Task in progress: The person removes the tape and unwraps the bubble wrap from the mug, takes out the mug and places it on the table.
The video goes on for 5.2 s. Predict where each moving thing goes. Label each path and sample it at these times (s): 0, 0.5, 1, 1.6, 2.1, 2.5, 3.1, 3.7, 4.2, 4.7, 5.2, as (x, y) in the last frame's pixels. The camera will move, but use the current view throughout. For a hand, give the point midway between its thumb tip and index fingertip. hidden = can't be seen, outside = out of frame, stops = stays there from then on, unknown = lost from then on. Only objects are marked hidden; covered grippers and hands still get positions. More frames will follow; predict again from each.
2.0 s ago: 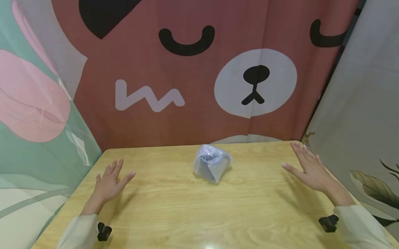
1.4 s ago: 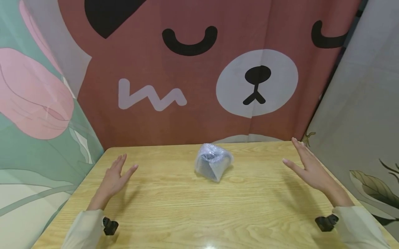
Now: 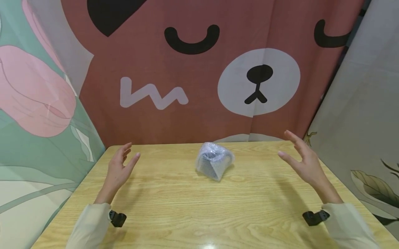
left hand: (136, 149) (142, 147) (147, 145) (155, 144) (160, 142) (164, 141) (170, 142) (176, 145) (180, 147) (184, 148) (188, 149)
right hand: (286, 143) (280, 142) (275, 141) (268, 142) (262, 143) (257, 144) (249, 147) (244, 151) (239, 153) (234, 155) (231, 156)

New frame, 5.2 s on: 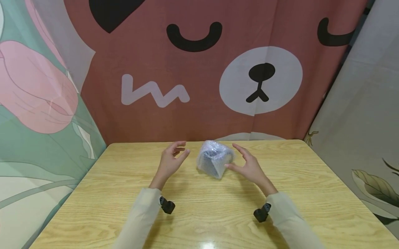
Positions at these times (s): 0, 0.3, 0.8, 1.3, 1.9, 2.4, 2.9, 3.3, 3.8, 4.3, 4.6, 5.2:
left hand: (189, 148) (191, 148) (195, 150) (198, 150) (200, 150) (202, 150) (204, 149) (205, 149) (206, 147) (207, 146) stops

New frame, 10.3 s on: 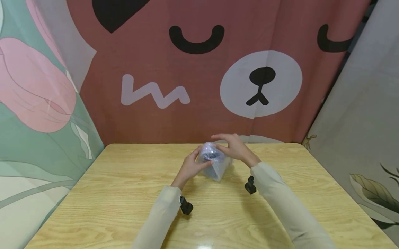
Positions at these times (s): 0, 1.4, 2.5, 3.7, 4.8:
right hand: (214, 142) (208, 148) (208, 148) (214, 148) (222, 149)

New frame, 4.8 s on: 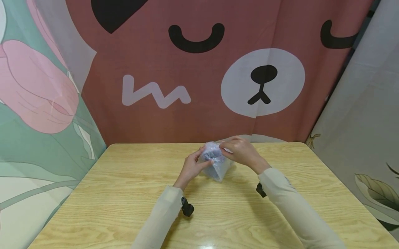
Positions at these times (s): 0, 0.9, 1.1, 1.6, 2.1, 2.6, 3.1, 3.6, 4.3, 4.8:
clear tape strip: (219, 149) (226, 152) (228, 154) (232, 158) (234, 162) hidden hidden hidden hidden hidden
right hand: (222, 149) (232, 154) (234, 158) (237, 163) (238, 168) (236, 160) (235, 151) (234, 150) (227, 154) (224, 154)

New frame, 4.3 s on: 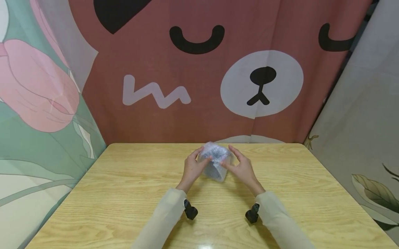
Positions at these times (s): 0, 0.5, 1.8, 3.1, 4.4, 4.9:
bubble wrap sheet: (215, 162) (215, 161) (212, 162) (206, 161) (203, 162) (203, 162)
left hand: (209, 152) (208, 150) (200, 147) (186, 147) (177, 154) (176, 157)

